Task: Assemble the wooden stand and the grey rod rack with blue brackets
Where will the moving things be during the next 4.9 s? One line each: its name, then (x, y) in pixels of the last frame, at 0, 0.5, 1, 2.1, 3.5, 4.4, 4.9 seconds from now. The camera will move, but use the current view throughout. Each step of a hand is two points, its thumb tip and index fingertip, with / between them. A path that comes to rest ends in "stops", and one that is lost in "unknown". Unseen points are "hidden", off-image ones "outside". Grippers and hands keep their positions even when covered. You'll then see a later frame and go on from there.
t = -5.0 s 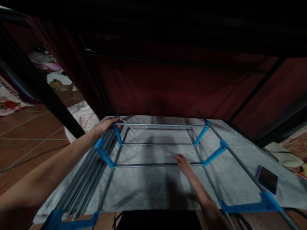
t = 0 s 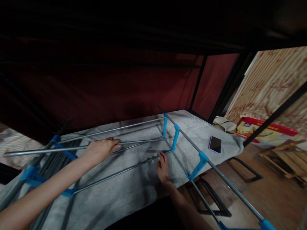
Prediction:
grey metal rod: (89, 147) (114, 152) (121, 168) (123, 162) (117, 151) (117, 154) (116, 152)
grey rod rack with blue brackets: (130, 163) (130, 163) (130, 163) (133, 159) (135, 160) stops
left hand: (118, 146)/(119, 145) (130, 146)/(130, 145) (126, 168)/(125, 164) (130, 162)/(130, 157) (126, 153)/(128, 148) (127, 154)/(130, 148) (121, 151)/(122, 147)
right hand: (160, 164)/(157, 154) (160, 163)/(158, 155) (161, 163)/(159, 155) (177, 138)/(177, 132) (177, 137)/(175, 132) (175, 135)/(176, 132) (174, 142)/(177, 136)

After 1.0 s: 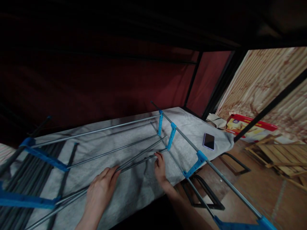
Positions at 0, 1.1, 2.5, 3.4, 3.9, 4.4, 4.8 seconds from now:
grey metal rod: (113, 171) (115, 165) (108, 154) (108, 157) (106, 154) (111, 150) (111, 150)
left hand: (118, 172)/(118, 167) (123, 165)/(123, 159) (118, 155)/(121, 149) (120, 156)/(123, 150) (112, 153)/(114, 148) (119, 146)/(122, 143) (118, 146)/(122, 143)
right hand: (157, 162)/(154, 154) (173, 137)/(173, 130) (173, 136)/(172, 130) (172, 134)/(172, 131) (170, 141)/(173, 135) (161, 129)/(164, 122) (160, 125)/(160, 121)

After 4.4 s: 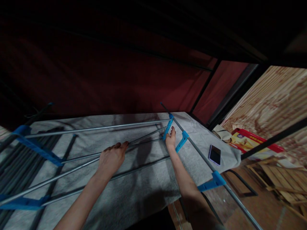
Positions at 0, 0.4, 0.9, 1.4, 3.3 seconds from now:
grey metal rod: (114, 151) (114, 151) (112, 144) (108, 139) (126, 137)
left hand: (124, 148)/(126, 144) (123, 148)/(127, 144) (124, 142)/(126, 140) (123, 137)/(126, 135) unknown
right hand: (168, 134)/(172, 127) (168, 130)/(168, 125) (168, 129)/(168, 125) (168, 130)/(167, 126) (135, 137)/(130, 134)

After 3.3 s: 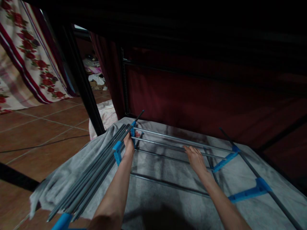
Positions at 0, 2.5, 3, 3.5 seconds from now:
right hand: (188, 153)/(183, 147) (134, 139)/(132, 136) (135, 139)/(134, 136) (144, 130)/(144, 125)

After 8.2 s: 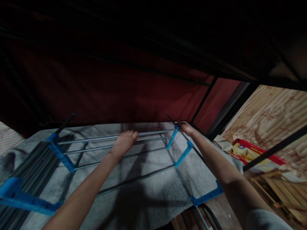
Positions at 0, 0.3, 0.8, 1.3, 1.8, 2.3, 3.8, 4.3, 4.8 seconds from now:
grey rod rack with blue brackets: (137, 172) (136, 172) (134, 175) (134, 176) (133, 177) (133, 178) (125, 182) stops
left hand: (137, 138)/(137, 136) (135, 138)/(133, 138) (135, 137)/(132, 142) (135, 135)/(132, 139) (135, 137)/(132, 136) (136, 135)/(132, 139) (52, 138)/(52, 143) (56, 139)/(59, 141) (55, 138)/(59, 141)
right hand: (178, 120)/(174, 124) (173, 124)/(171, 129) (172, 124)/(171, 129) (173, 125)/(171, 129) (173, 125)/(171, 129) (171, 125)/(170, 129) (128, 140)/(129, 140) stops

